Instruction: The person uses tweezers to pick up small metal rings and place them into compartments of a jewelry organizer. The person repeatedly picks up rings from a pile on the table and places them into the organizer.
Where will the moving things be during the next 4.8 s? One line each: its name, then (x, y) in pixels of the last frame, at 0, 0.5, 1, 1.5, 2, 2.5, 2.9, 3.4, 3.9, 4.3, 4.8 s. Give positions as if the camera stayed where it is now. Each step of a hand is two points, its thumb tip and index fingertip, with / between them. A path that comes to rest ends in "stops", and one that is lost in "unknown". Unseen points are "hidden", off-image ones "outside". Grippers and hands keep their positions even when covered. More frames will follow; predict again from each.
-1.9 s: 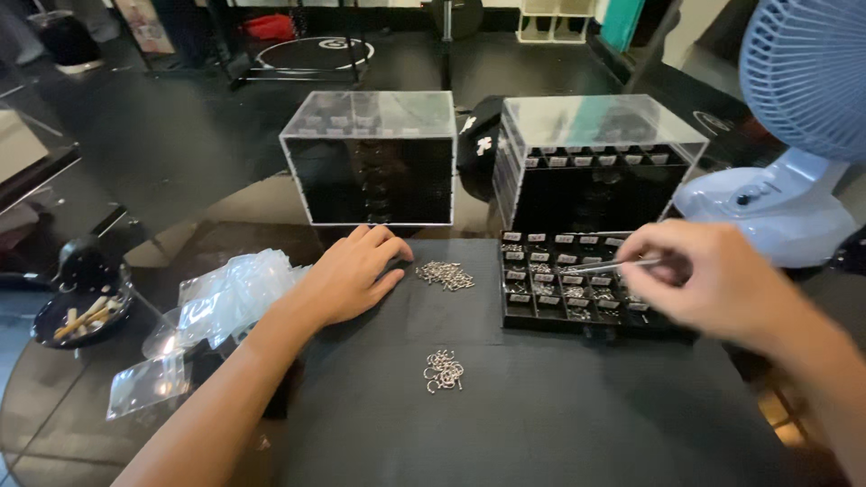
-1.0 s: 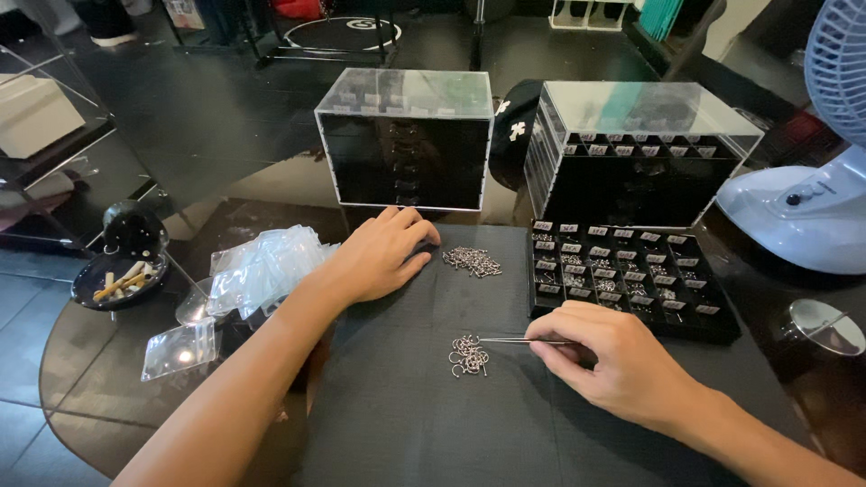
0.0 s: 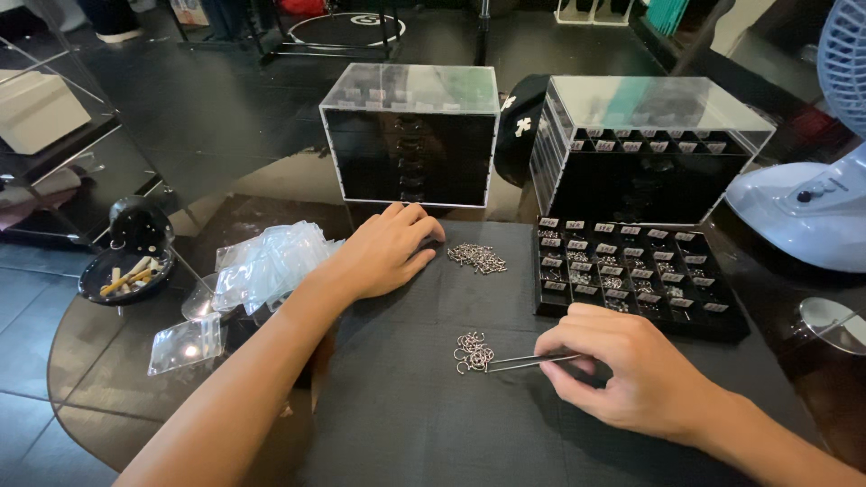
metal tweezers: (536, 360) (532, 359) (534, 357) (611, 286) (704, 286) (537, 359) (534, 358) (541, 342) (553, 315) (687, 259) (691, 265)
small metal ring: hidden hidden (490, 368) (572, 295) (654, 306) hidden hidden hidden hidden hidden hidden
right hand: (544, 364)/(542, 367) (540, 364)/(535, 365) (547, 361)/(547, 364) (639, 290)/(630, 286) (716, 291)/(714, 300) (548, 363)/(545, 365) (542, 359)/(539, 361) (552, 343)/(552, 349) (575, 325)/(569, 319) (699, 267)/(697, 273) (705, 273)/(699, 277)

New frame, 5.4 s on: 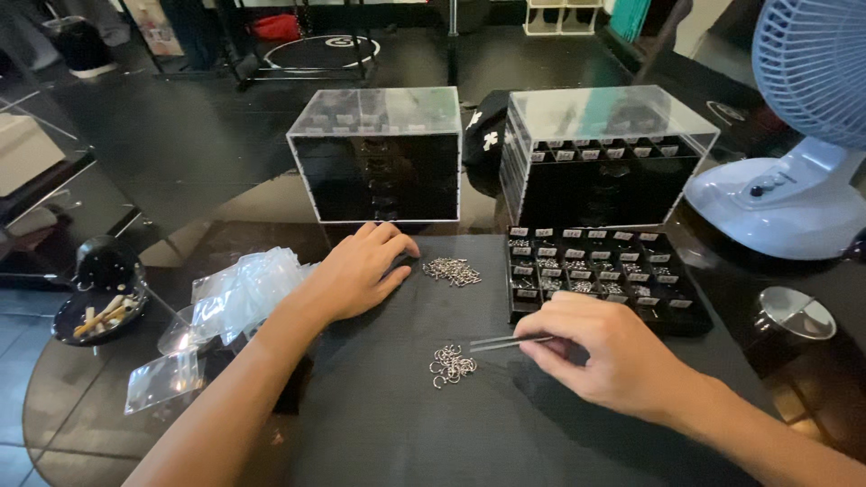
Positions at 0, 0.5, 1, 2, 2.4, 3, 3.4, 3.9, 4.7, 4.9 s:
metal tweezers: (517, 341) (513, 350) (501, 353) (632, 251) (527, 343) (517, 362) (538, 326) (540, 358) (651, 264) (616, 260)
small metal ring: hidden hidden hidden hidden hidden hidden (506, 368) (506, 378) (609, 278) hidden
right hand: (525, 348)/(519, 344) (522, 355)/(520, 356) (538, 354)/(521, 348) (646, 257)/(636, 253) (537, 348)/(532, 344) (528, 364)/(527, 369) (554, 325)/(547, 328) (550, 360)/(552, 365) (663, 272)/(658, 273) (632, 275)/(620, 266)

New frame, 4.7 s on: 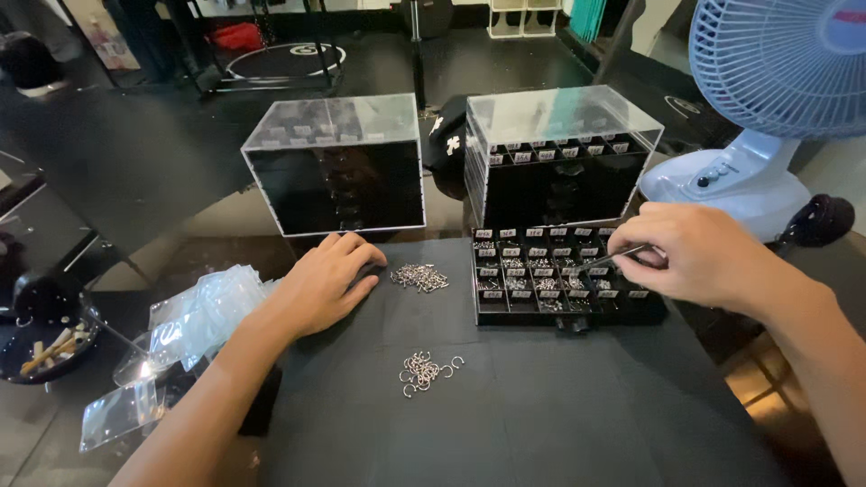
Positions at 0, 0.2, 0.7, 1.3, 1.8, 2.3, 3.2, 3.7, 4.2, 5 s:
metal tweezers: (612, 257) (577, 256) (499, 342) (589, 251) (595, 255) (485, 351) (551, 259) (609, 253) (520, 287) (471, 353)
small metal ring: (457, 361) (457, 361) (458, 359) (546, 267) hidden hidden hidden hidden hidden hidden
small metal ring: (447, 371) (447, 371) (447, 371) (447, 371) (447, 371) (448, 368) (508, 269) (574, 271) hidden hidden
right hand: (624, 264)/(619, 265) (593, 269)/(581, 261) (510, 345)/(506, 345) (611, 264)/(599, 260) (614, 263)/(606, 260) (497, 355)/(490, 351) (575, 267)/(563, 262) (626, 260)/(623, 258) (538, 298)/(530, 288) (478, 358)/(470, 360)

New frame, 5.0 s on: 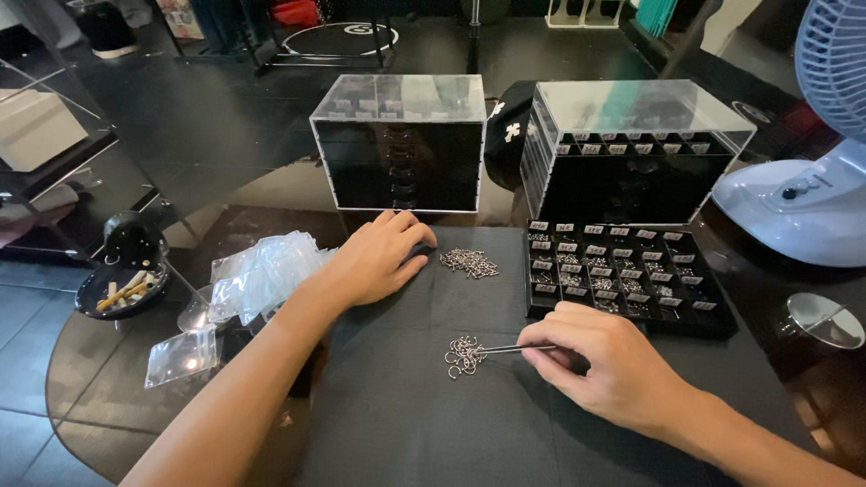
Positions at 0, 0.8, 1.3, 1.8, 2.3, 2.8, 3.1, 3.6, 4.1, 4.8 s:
metal tweezers: (522, 348) (518, 350) (521, 346) (519, 345) (517, 347) (558, 293) (673, 266) (579, 290) (522, 347) (571, 289)
small metal ring: hidden hidden hidden hidden hidden hidden hidden hidden (479, 355) (531, 294)
right hand: (529, 354)/(522, 355) (526, 353)/(518, 355) (531, 353)/(522, 352) (533, 351)/(522, 348) (525, 351)/(517, 352) (583, 299)/(574, 301) (690, 274)/(684, 276) (606, 300)/(595, 287) (537, 350)/(525, 351) (596, 300)/(586, 295)

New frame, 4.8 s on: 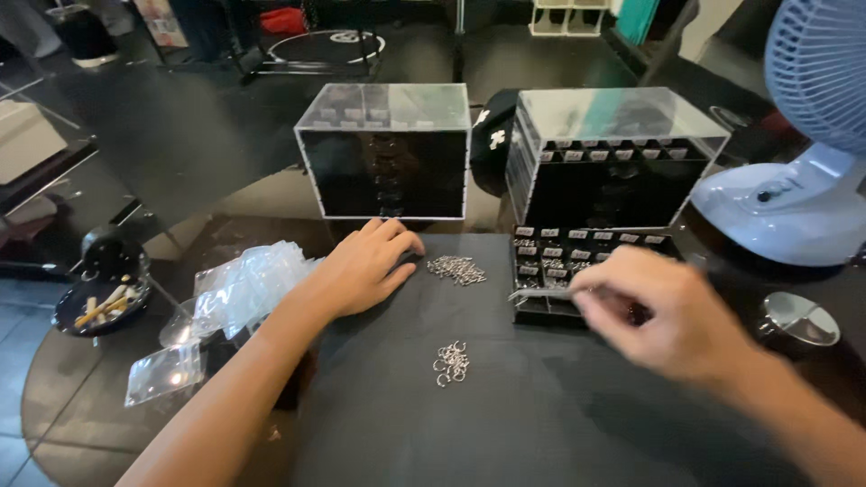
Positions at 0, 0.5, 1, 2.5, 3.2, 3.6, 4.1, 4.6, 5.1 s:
metal tweezers: (558, 292) (662, 268) (524, 344) (510, 341) (663, 267) (546, 314) (507, 373) (512, 360) (535, 350)
small metal ring: (518, 298) (615, 281) hidden hidden hidden hidden hidden hidden hidden
small metal ring: hidden hidden hidden hidden hidden hidden hidden (467, 370) (484, 363)
right hand: (582, 302)/(572, 297) (674, 281)/(671, 283) (543, 350)/(538, 346) (531, 349)/(522, 347) (679, 275)/(672, 276) (572, 320)/(563, 311) (520, 374)/(515, 372) (529, 362)/(523, 365) (537, 351)/(540, 362)

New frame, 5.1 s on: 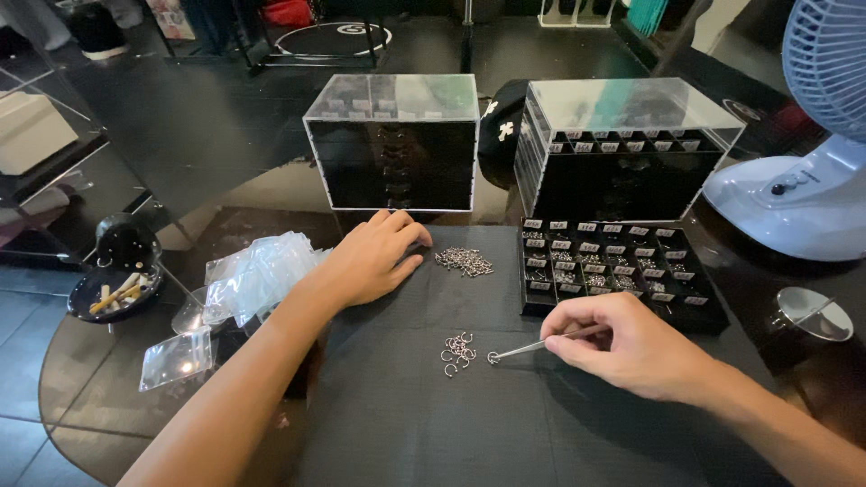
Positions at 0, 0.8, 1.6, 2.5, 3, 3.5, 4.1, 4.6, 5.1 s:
metal tweezers: (544, 344) (673, 259) (536, 346) (659, 245) (511, 354) (508, 352) (558, 283) (673, 258) (539, 314)
small metal ring: (492, 356) (624, 273) hidden hidden hidden hidden hidden hidden hidden
small metal ring: hidden hidden hidden hidden hidden (463, 360) (519, 284) (621, 274) hidden
right hand: (546, 344)/(549, 356) (697, 263)/(690, 265) (548, 350)/(542, 349) (691, 256)/(683, 253) (529, 355)/(520, 352) (525, 354)/(513, 350) (581, 290)/(575, 293) (693, 265)/(686, 271) (559, 323)/(548, 313)

